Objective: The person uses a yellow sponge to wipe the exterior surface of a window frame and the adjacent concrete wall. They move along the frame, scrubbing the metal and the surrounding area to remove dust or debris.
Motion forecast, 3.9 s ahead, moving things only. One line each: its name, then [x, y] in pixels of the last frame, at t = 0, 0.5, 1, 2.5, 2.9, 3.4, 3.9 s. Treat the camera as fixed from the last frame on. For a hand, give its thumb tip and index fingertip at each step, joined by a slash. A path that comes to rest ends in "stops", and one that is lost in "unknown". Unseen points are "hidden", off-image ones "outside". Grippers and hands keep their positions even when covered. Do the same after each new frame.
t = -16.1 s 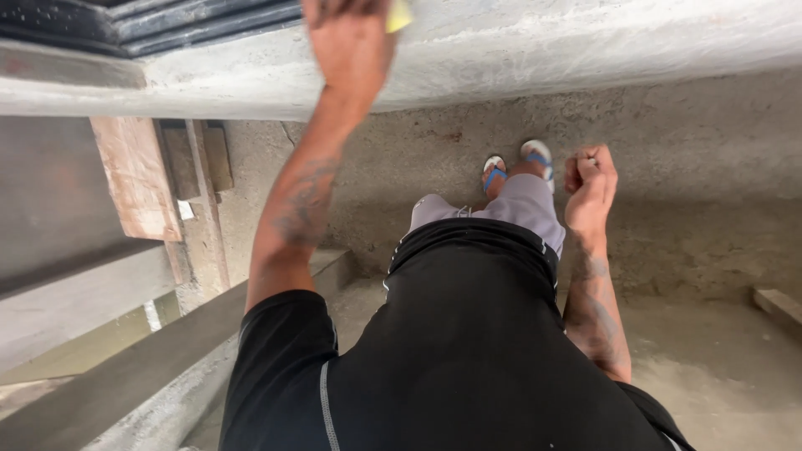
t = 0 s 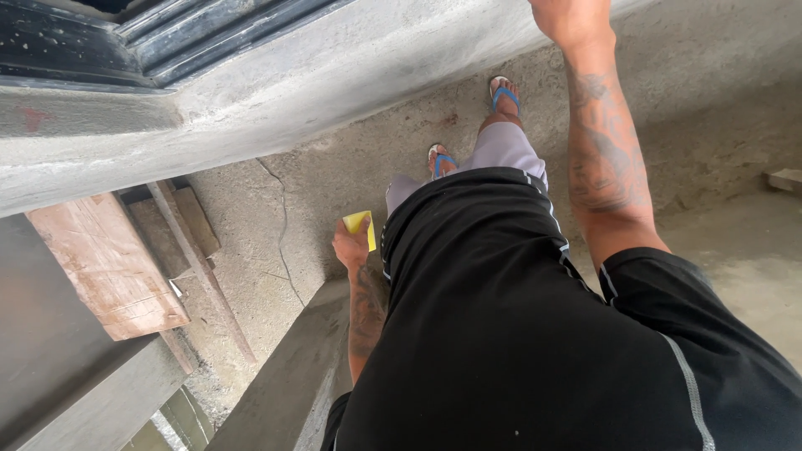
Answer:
yellow sponge with green scouring pad: [360, 227] [362, 226] [364, 246] [362, 202] [370, 203] [377, 171] [380, 176]
left hand: [369, 214]/[353, 222] [372, 214]/[355, 222] [375, 233]/[357, 240] [373, 198]/[356, 206] [380, 199]/[362, 208] [389, 167]/[366, 174] [392, 172]/[371, 181]

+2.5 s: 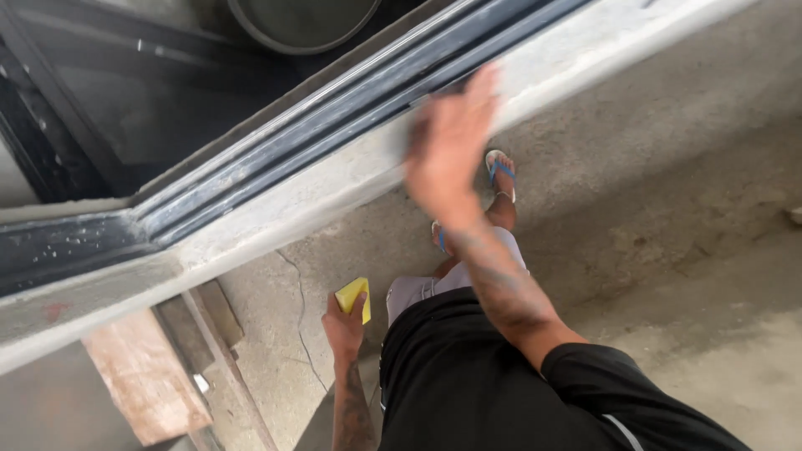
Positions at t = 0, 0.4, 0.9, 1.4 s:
yellow sponge with green scouring pad: [355, 298] [363, 298] [366, 268] [370, 272]
small metal nail: hidden [551, 80] [580, 69] hidden
left hand: [364, 293]/[350, 303] [372, 293]/[356, 303] [376, 264]/[357, 272] [380, 268]/[362, 277]
right hand: [436, 124]/[435, 115] [489, 83]/[487, 72] [524, 57]/[521, 64] [445, 119]/[442, 108]

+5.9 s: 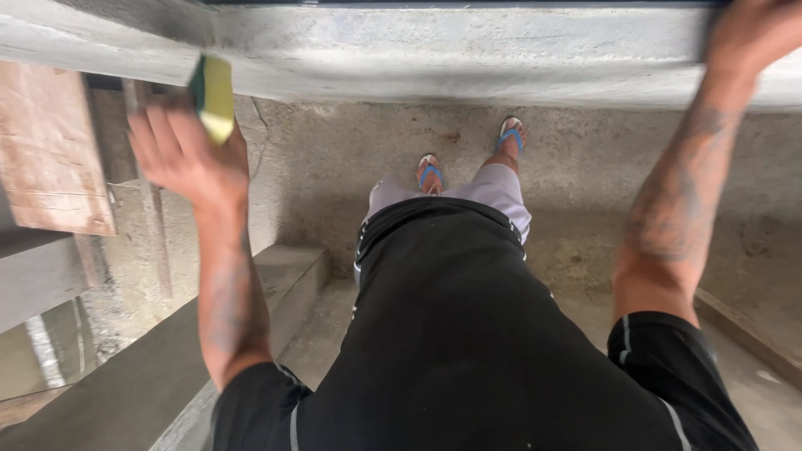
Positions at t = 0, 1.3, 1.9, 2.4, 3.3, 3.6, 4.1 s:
yellow sponge with green scouring pad: [214, 96] [327, 239] [334, 253] [332, 250] [343, 254] stops
left hand: [194, 92]/[199, 101] [336, 231]/[320, 242] [340, 245]/[324, 254] [339, 242]/[322, 250] [350, 245]/[334, 251] stops

